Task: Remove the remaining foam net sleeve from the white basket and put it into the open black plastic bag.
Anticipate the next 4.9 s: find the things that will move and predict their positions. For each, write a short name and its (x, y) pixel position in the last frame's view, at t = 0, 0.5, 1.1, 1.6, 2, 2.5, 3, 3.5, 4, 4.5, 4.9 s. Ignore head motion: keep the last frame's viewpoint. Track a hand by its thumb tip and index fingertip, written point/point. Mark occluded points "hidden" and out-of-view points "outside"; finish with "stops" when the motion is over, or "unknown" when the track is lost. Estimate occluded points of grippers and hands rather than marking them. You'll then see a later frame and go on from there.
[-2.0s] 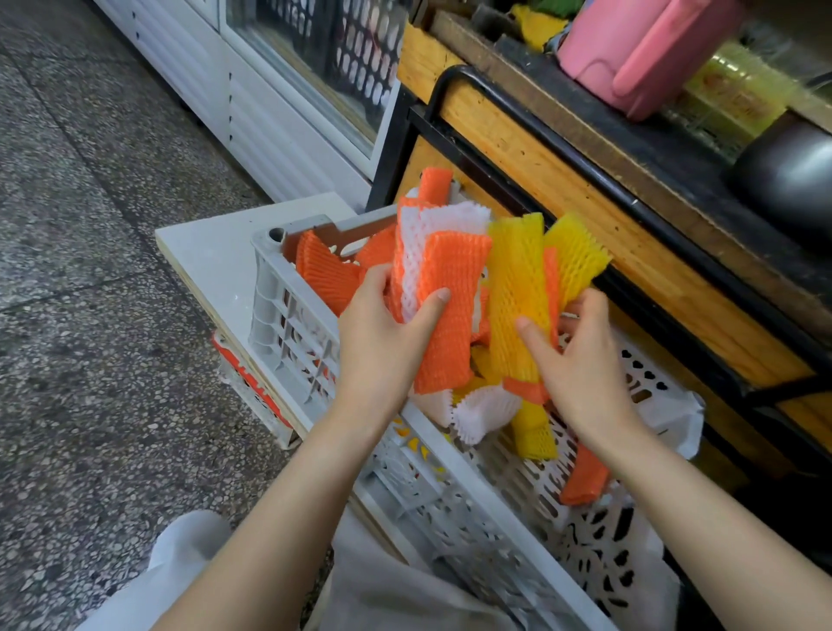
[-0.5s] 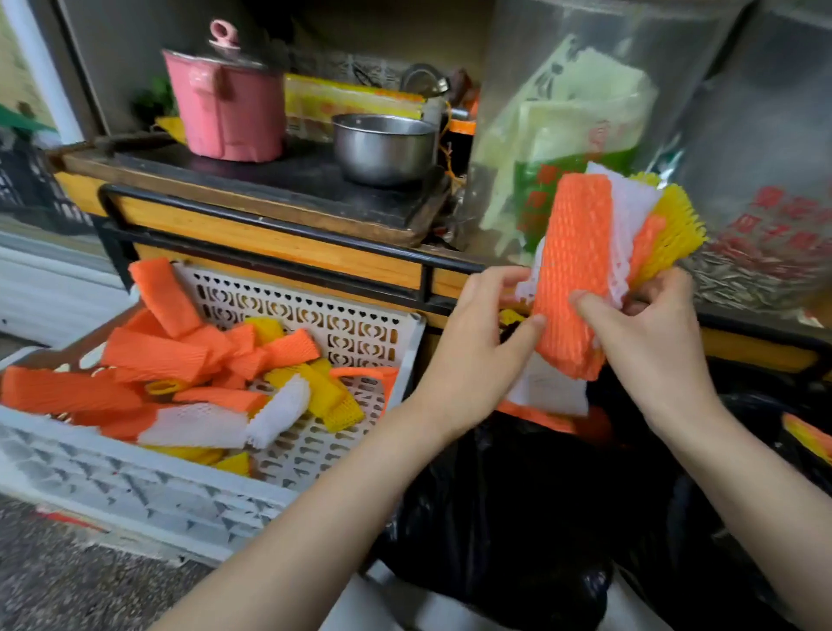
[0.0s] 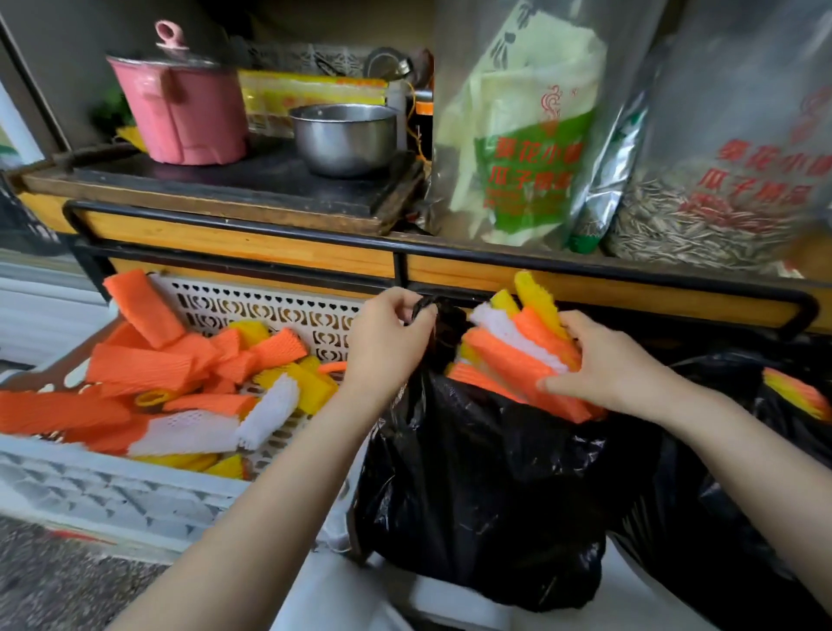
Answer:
bunch of orange, white and yellow foam sleeves: (523, 351) (498, 382) (485, 387) (484, 359) hidden hidden hidden hidden hidden hidden hidden
open black plastic bag: (481, 488) (476, 499) (467, 508) (453, 360) stops
stack of white, orange and yellow foam sleeves: hidden hidden hidden hidden hidden (252, 351) (180, 321) (106, 337) (36, 345) (39, 355) (43, 356)
left hand: (428, 300)/(429, 313) (448, 285)/(447, 299) (433, 314)/(437, 320) (262, 367)/(257, 349) (281, 404)/(272, 375) (250, 354)/(246, 361) (199, 323)/(189, 338) (117, 349)/(102, 351) (58, 356)/(35, 364) (57, 363)/(35, 361) (63, 363)/(39, 365)
right hand: (530, 388)/(536, 320) (482, 397)/(468, 359) (476, 344)/(457, 331) (279, 326)/(275, 303) (315, 383)/(321, 363) (345, 352)/(347, 353) (212, 327)/(192, 322) (207, 404)/(200, 384) (195, 393)/(194, 389) (223, 390)/(220, 382) (226, 394)/(226, 370)

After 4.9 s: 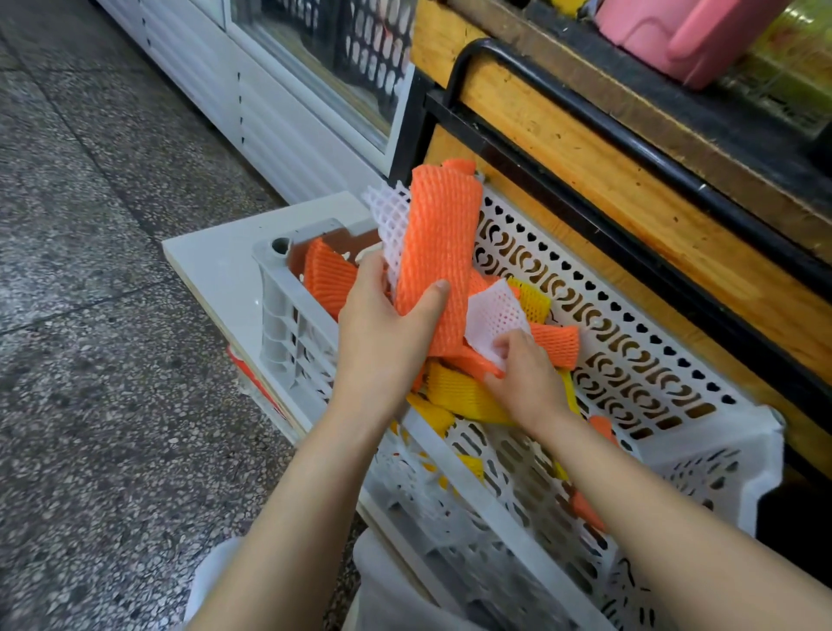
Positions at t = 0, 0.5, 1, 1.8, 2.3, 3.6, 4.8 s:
stack of white, orange and yellow foam sleeves: (432, 254) (471, 294) (511, 305) (518, 290) (527, 293) (503, 314) (582, 355)
left hand: (443, 275)/(425, 265) (474, 317)/(442, 305) (520, 335)/(469, 328) (520, 318)/(484, 298) (518, 326)/(481, 307) (504, 331)/(456, 322) (566, 370)/(516, 316)
right hand: (487, 369)/(496, 339) (560, 355)/(590, 306) (526, 389)/(527, 336) (548, 396)/(563, 366) (503, 437)/(493, 420) (677, 379)/(666, 351) (626, 358)/(611, 342)

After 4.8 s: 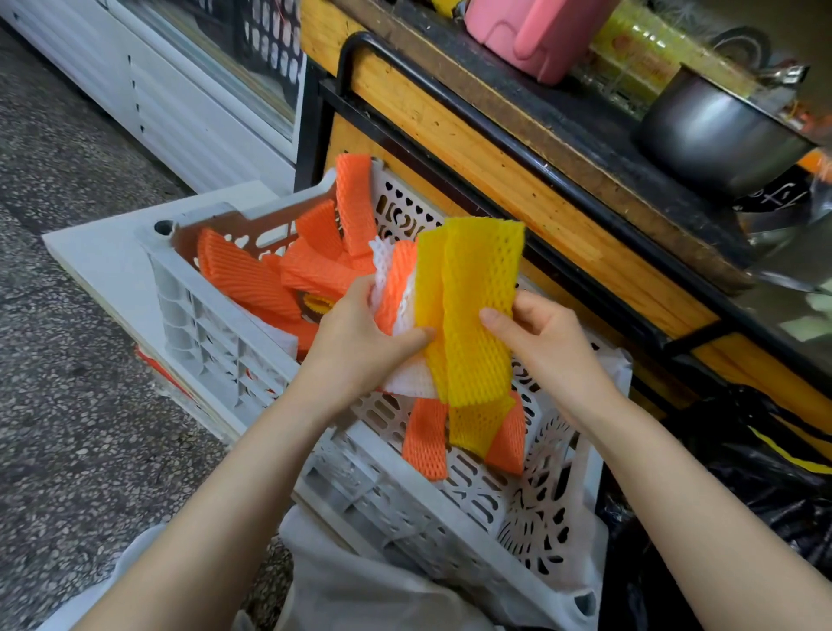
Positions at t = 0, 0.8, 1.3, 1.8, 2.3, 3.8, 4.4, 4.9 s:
stack of white, orange and yellow foam sleeves: (449, 310) (446, 288) (405, 263) (399, 257) (399, 254) (678, 320) outside outside
left hand: (435, 323)/(398, 282) (437, 295)/(404, 263) (403, 288)/(338, 237) (406, 279)/(333, 230) (405, 280)/(333, 233) (728, 395)/(609, 252) outside outside
right hand: (480, 308)/(469, 296) (473, 299)/(453, 326) (440, 347)/(444, 338) (411, 422)/(430, 390) (467, 362)/(469, 350) (733, 415)/(830, 341) outside outside

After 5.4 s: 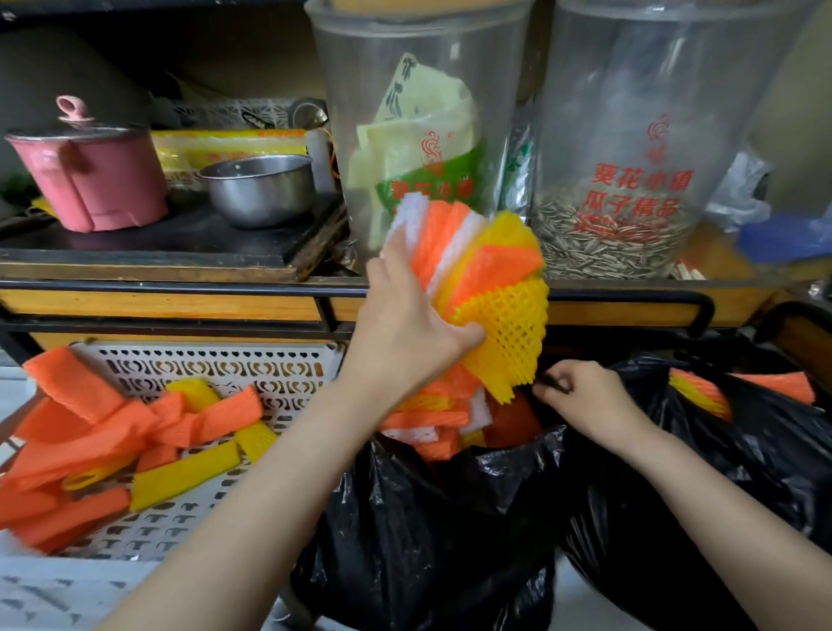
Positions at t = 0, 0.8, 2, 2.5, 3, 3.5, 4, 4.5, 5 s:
open black plastic bag: (435, 533) (455, 572) (484, 581) (489, 559) (303, 396) stops
stack of white, orange and yellow foam sleeves: (474, 286) (539, 459) (517, 441) (535, 417) (518, 407) (518, 407) hidden hidden hidden
bunch of orange foam sleeves: hidden hidden hidden hidden hidden hidden (110, 435) (124, 423) (45, 421)
left hand: (480, 326)/(406, 223) (515, 506)/(550, 421) (520, 529)/(530, 456) (537, 490)/(522, 468) (495, 470)/(484, 436) (155, 444)/(148, 416) (114, 470)/(113, 415) (97, 404)/(91, 411) outside/(28, 396)
right hand: (533, 387)/(537, 395) (608, 427)/(622, 457) (597, 328)/(581, 334) (601, 346)/(590, 356) (524, 350)/(526, 325) (235, 381)/(226, 362) (225, 417)/(219, 397) (217, 420)/(229, 414) (76, 411)/(81, 424)

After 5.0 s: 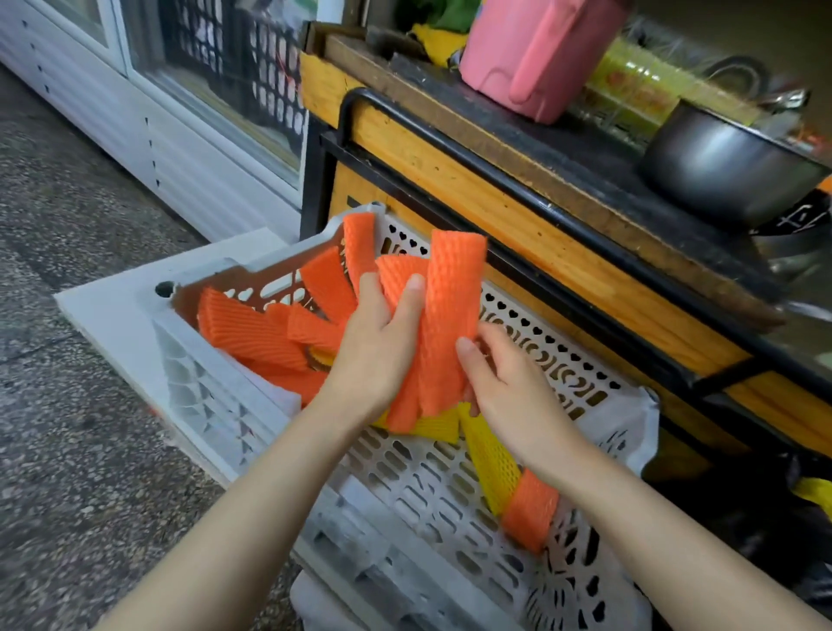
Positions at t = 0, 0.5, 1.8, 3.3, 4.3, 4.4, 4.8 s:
bunch of orange foam sleeves: (432, 325) (333, 281) (326, 288) (338, 300) (444, 353) (484, 375) (706, 394)
left hand: (418, 264)/(413, 276) (346, 283)/(320, 262) (336, 292)/(317, 274) (350, 304)/(324, 285) (417, 363)/(393, 340) (443, 380)/(419, 357) (652, 412)/(632, 407)
right hand: (458, 331)/(441, 343) (403, 321)/(400, 293) (400, 370)/(407, 327) (387, 442)/(395, 394) (479, 387)/(515, 349) (508, 391)/(547, 351) (673, 431)/(714, 365)

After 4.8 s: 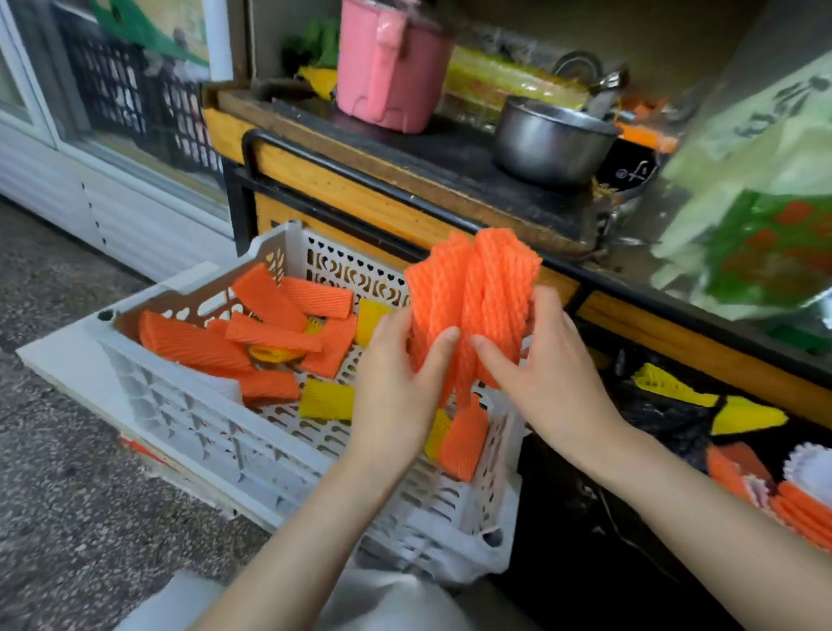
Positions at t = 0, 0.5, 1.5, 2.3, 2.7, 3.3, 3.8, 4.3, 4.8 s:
open black plastic bag: (624, 546) (624, 546) (622, 589) (624, 580) (628, 589) (626, 587) (611, 429) stops
bunch of orange foam sleeves: (473, 299) outside outside (692, 456) (718, 489) (739, 477) (762, 416) hidden hidden
yellow foam net sleeve: (328, 401) (328, 401) (328, 401) (328, 401) (328, 401) (328, 401) (328, 401) (328, 401) (357, 431)
yellow foam net sleeve: (438, 433) (438, 433) (438, 433) (438, 433) (438, 433) (438, 433) (438, 433) (438, 433) (422, 415)
left hand: (454, 321)/(448, 323) outside (717, 442)/(709, 361) (715, 349)/(707, 365) (705, 353)/(708, 379) (720, 390)/(706, 383) (478, 382)/(474, 361) (377, 382)/(380, 352) (343, 421)/(360, 397)
right hand: (470, 331)/(505, 285) (800, 399)/outside outside (666, 472)/(658, 411) (671, 458)/(660, 420) (740, 411)/(716, 376) (558, 331)/(544, 309) (410, 396)/(425, 365) (409, 404)/(425, 403)

